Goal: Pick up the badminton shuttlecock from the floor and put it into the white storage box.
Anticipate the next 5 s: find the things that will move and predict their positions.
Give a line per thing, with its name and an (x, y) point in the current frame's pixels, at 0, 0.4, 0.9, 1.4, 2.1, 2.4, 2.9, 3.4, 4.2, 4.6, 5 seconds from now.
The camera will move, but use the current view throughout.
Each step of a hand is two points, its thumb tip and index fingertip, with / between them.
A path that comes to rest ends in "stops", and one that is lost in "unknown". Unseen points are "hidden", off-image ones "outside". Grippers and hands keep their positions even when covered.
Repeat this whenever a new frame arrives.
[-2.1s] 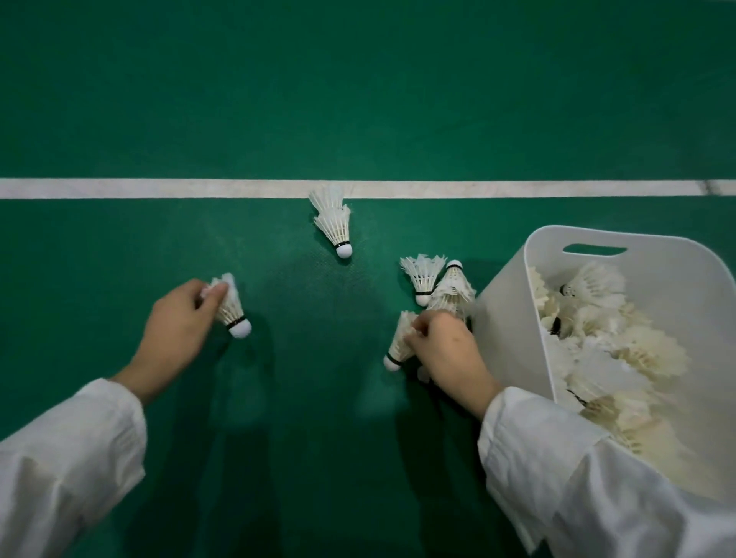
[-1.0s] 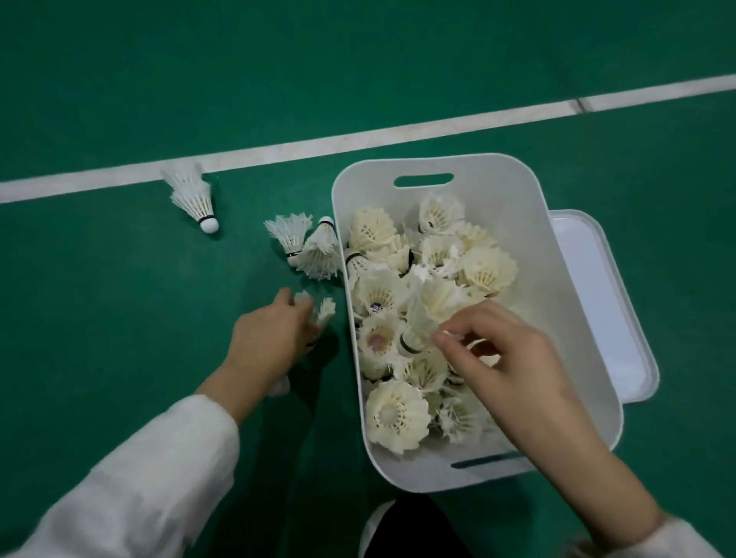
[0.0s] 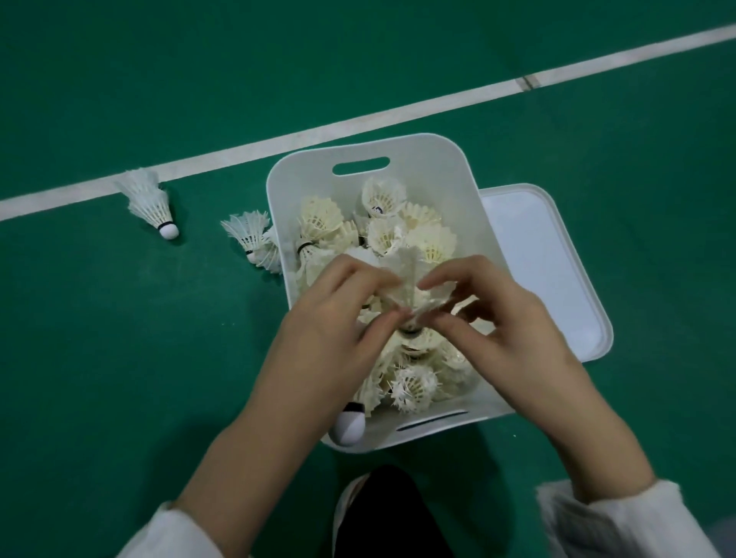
white feather shuttlecock: (350, 419) (314, 427) (350, 287) (441, 283) hidden hidden hidden hidden hidden hidden hidden
white feather shuttlecock: (412, 297) (435, 344) (421, 327) (421, 327) hidden hidden hidden hidden hidden hidden hidden
frayed white shuttlecock: (246, 232) (246, 232) (246, 232) (246, 232) (246, 232) (246, 232) (251, 234) (130, 260) (163, 266) (204, 271) (240, 275)
white feather shuttlecock: (268, 253) (268, 253) (268, 253) (268, 253) (268, 253) (268, 253) (270, 236) (183, 248) (209, 276) (223, 301) (277, 315)
white feather shuttlecock: (281, 226) (281, 226) (281, 226) (281, 226) (281, 226) (281, 226) (278, 224) (281, 239) (289, 290) (463, 279) (450, 201)
left hand: (416, 303)/(405, 276) (353, 320)/(332, 336) (371, 337)/(363, 336) (314, 295)/(324, 277) (181, 268)/(189, 269) (170, 247)/(176, 252) (234, 235)/(232, 216) (126, 236)/(124, 213) (178, 255)/(189, 292) (192, 282)/(188, 319) (253, 283)/(245, 303)
right hand: (420, 315)/(417, 285) (429, 369)/(432, 373) (421, 354)/(410, 317) (446, 312)/(452, 305) (272, 294)/(285, 287) (212, 280)/(218, 271) (264, 260)/(274, 235) (194, 245)/(203, 240) (275, 321)/(278, 267) (449, 290)/(466, 284) (447, 224)/(449, 227)

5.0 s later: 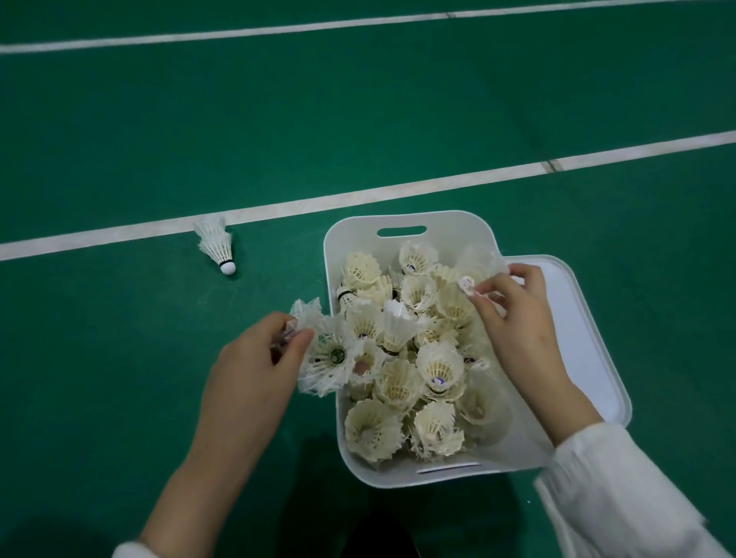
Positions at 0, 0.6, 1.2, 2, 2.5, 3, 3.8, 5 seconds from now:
frayed white shuttlecock: (302, 319) (320, 310) (297, 321) (272, 317) (291, 308) (383, 260) (390, 263) (388, 265)
white feather shuttlecock: (328, 354) (352, 341) (405, 278) (350, 281) (366, 312) stops
white feather shuttlecock: (475, 273) (452, 293) stops
white feather shuttlecock: (209, 228) (209, 228) (209, 228) (209, 228) (209, 228) (209, 228) (206, 228) (196, 286)
white feather shuttlecock: (220, 251) (220, 251) (220, 251) (220, 251) (220, 251) (220, 251) (220, 251) (224, 299)
left hand: (313, 327)/(304, 342) (335, 316)/(315, 348) (289, 302)/(302, 329) (279, 334)/(278, 332) (297, 327)/(294, 327) (266, 286)/(270, 272) (212, 266)/(204, 240) (189, 287)/(190, 288)
right hand: (471, 291)/(473, 293) (421, 327)/(407, 297) (396, 310)/(400, 310) (350, 294)/(355, 303) (332, 328)/(323, 283) (379, 280)/(384, 283) (376, 264)/(386, 253) (190, 308)/(209, 265)

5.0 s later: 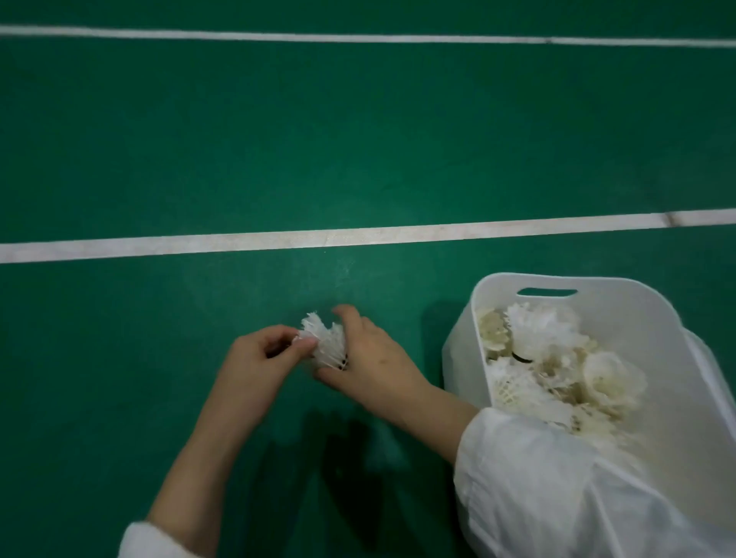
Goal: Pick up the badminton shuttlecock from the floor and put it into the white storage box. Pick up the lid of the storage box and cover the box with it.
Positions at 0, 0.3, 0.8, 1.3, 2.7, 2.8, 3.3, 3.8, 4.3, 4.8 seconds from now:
white storage box: (587, 397) (587, 397) (587, 397) (587, 397) (613, 465) (616, 465) (649, 484) (678, 506) outside outside
white box lid: (713, 374) (713, 374) (713, 374) (713, 374) (713, 374) outside outside outside outside (664, 477)
white feather shuttlecock: (313, 334) (425, 400) outside outside outside outside outside outside outside hidden
white feather shuttlecock: (333, 349) (441, 422) outside outside (653, 512) (653, 512) (653, 512) (653, 512) hidden hidden
left hand: (314, 340)/(320, 344) (424, 402)/(430, 416) outside outside (527, 465)/(522, 504) (527, 464)/(518, 498) (526, 465)/(528, 511) (538, 467)/(511, 492) (514, 425)/(453, 398) (524, 510)/(494, 492)
right hand: (312, 366)/(330, 311) (419, 446)/(445, 388) outside outside outside outside/(724, 543) (653, 541)/(649, 526) outside outside outside

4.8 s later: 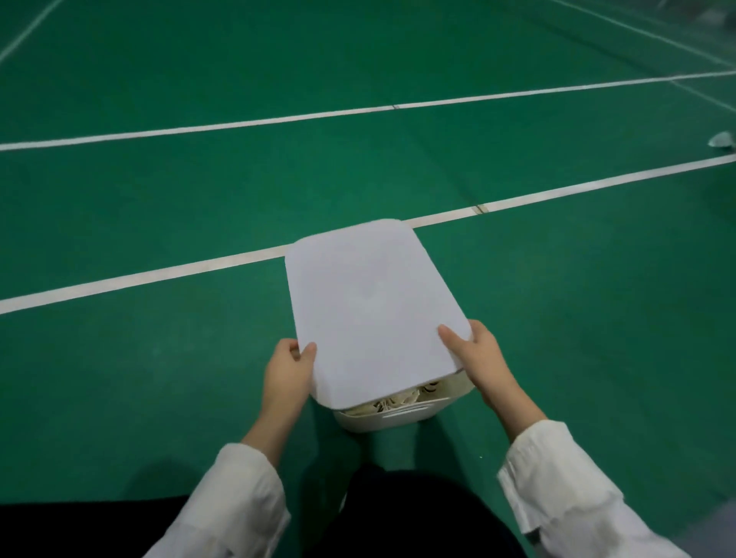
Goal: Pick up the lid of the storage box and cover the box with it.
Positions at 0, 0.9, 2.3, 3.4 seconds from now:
white box lid: (375, 311) (387, 325) (387, 336) (385, 339)
left hand: (311, 342)/(306, 346) (328, 351)/(334, 350) (318, 246)/(326, 253) (319, 260)/(313, 258)
right hand: (438, 328)/(445, 327) (466, 349)/(456, 355) (417, 238)/(417, 255) (402, 251)/(406, 243)

